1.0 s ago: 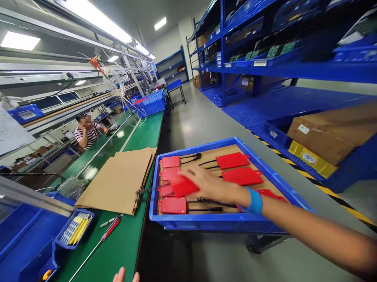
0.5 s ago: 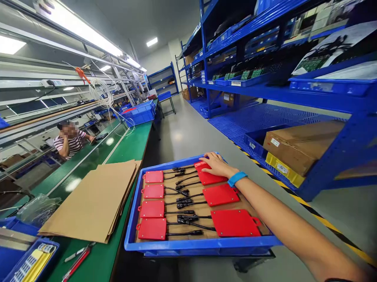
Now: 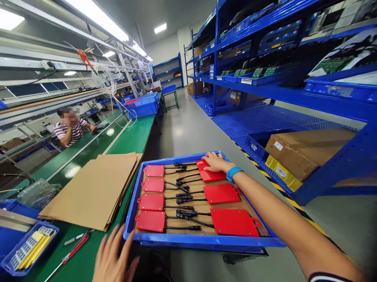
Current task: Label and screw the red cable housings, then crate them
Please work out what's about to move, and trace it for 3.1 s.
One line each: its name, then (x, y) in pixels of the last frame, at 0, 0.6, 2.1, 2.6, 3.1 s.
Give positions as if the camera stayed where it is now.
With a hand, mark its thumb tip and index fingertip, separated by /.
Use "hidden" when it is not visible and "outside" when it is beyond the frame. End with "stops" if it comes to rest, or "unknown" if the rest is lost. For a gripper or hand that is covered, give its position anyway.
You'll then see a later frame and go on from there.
blue crate of red housings: (197, 202) (197, 202) (188, 201) (194, 166) (199, 148)
red cable housing: (208, 164) (213, 171) (227, 164) (236, 153) (236, 153)

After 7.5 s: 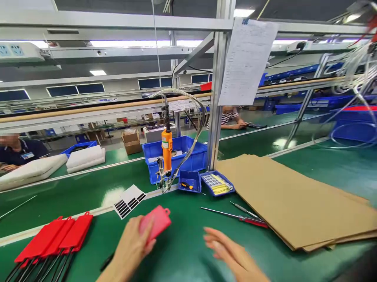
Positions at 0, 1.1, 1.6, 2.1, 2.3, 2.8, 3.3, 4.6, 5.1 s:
orange electric screwdriver: (167, 151) (167, 151) (168, 149) (169, 156) (168, 156) (169, 156) (177, 157) (163, 154) (161, 158)
red cable housing: (155, 222) (167, 205) (167, 205) (166, 206) (166, 207) (165, 206) (164, 204) (172, 205) (171, 204)
left hand: (146, 233)/(148, 217) (168, 226)/(167, 209) (165, 220)/(168, 208) (165, 219)/(168, 207) (165, 220)/(168, 207) (167, 220)/(167, 206) (169, 220)/(166, 207) (170, 219)/(173, 207) (171, 218)/(173, 207)
right hand: (197, 228)/(192, 222) (176, 205)/(178, 206) (163, 154)/(160, 152) (167, 157)/(162, 160) (166, 158)/(163, 161) (167, 158)/(163, 159) (175, 161)/(169, 161) (161, 158)/(158, 158) (159, 164)/(157, 167)

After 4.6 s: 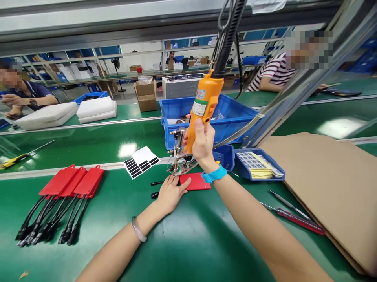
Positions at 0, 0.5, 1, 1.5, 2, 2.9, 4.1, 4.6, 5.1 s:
orange electric screwdriver: (202, 111) (196, 119) (261, 85) (227, 125) (223, 140) (231, 101) (215, 123) (217, 135) (224, 102)
red cable housing: (194, 182) (193, 181) (182, 176) (181, 180) (186, 175) (175, 161) stops
red cable housing: (89, 182) (89, 182) (89, 182) (89, 182) (89, 182) (83, 185) (186, 188) (184, 186) (191, 187)
left hand: (185, 189)/(190, 179) (186, 189)/(190, 179) (185, 189)/(182, 180) (186, 190)/(181, 177) (184, 189)/(184, 181) (92, 189)/(81, 179) (179, 196)/(183, 184) (180, 197)/(181, 187) (179, 192)/(185, 182)
right hand: (199, 118)/(188, 118) (191, 127)/(183, 132) (248, 110)/(217, 106) (221, 139)/(203, 132) (226, 152)/(205, 152) (234, 105)/(218, 104) (222, 128)/(204, 128) (221, 145)/(205, 144) (240, 103)/(213, 106)

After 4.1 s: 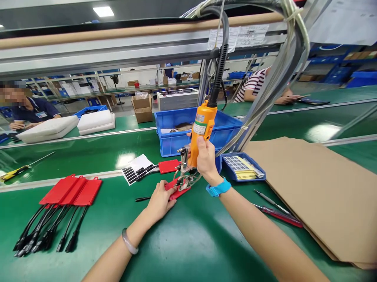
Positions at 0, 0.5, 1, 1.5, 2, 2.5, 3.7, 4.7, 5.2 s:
orange electric screwdriver: (201, 132) (204, 141) (207, 113) (196, 128) (208, 116) (187, 124) (205, 134) (245, 106) hidden
red cable housing: (177, 189) (175, 187) (182, 188) (182, 187) (184, 186) (186, 185) (175, 186) (174, 177) (173, 177)
left hand: (174, 200)/(177, 188) (175, 200)/(175, 191) (173, 196)/(179, 187) (173, 196)/(180, 186) (178, 197)/(180, 184) (180, 196)/(183, 185) (182, 197)/(179, 184) (164, 186)/(163, 172) (80, 197)/(69, 193)
right hand: (200, 136)/(189, 136) (199, 149)/(190, 149) (208, 117)/(194, 119) (195, 132)/(186, 135) (205, 123)/(191, 125) (185, 131)/(177, 135) (202, 144)/(190, 144) (247, 122)/(216, 123) unknown

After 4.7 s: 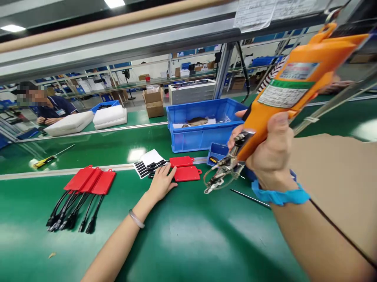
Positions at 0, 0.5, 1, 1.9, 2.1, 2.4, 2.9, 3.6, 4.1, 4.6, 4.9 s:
orange electric screwdriver: (283, 94) hidden hidden (235, 132) (236, 136) (237, 147) (240, 109) (218, 128) (221, 113) (197, 133) (233, 120)
red cable housing: (103, 183) (103, 183) (111, 183) (192, 194) (192, 194) (193, 194) (197, 194) (197, 194) (204, 195) stops
left hand: (175, 182)/(175, 168) (96, 186)/(87, 182) (116, 188)/(109, 184) (188, 205)/(190, 195) (189, 206)/(190, 195) (189, 206)/(190, 193) (188, 204)/(191, 191) (188, 203)/(192, 190) (193, 206)/(196, 192) stops

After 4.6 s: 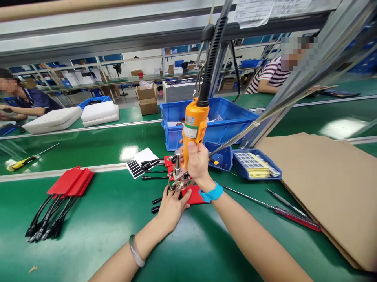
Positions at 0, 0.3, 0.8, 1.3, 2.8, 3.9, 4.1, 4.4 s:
orange electric screwdriver: (193, 132) (231, 118) (235, 136) (232, 154) (254, 109) (231, 136) (234, 146) (285, 86)
red cable housing: (196, 195) (199, 195) (189, 192) (186, 192) (181, 172) stops
red cable housing: (83, 183) (83, 183) (83, 183) (83, 183) (74, 182) (186, 192) (185, 192) (192, 192)
left hand: (188, 204)/(190, 191) (187, 205)/(190, 191) (192, 204)/(188, 189) (191, 202)/(190, 191) (74, 184)/(68, 179) (186, 203)/(187, 195) (185, 202)/(188, 190) (187, 203)/(191, 191)
right hand: (190, 141)/(182, 145) (225, 133)/(204, 130) (231, 149)/(210, 144) (224, 170)/(206, 163) (236, 132)/(223, 124) (228, 145)/(211, 145) (230, 157)/(212, 154) (278, 111)/(233, 112)

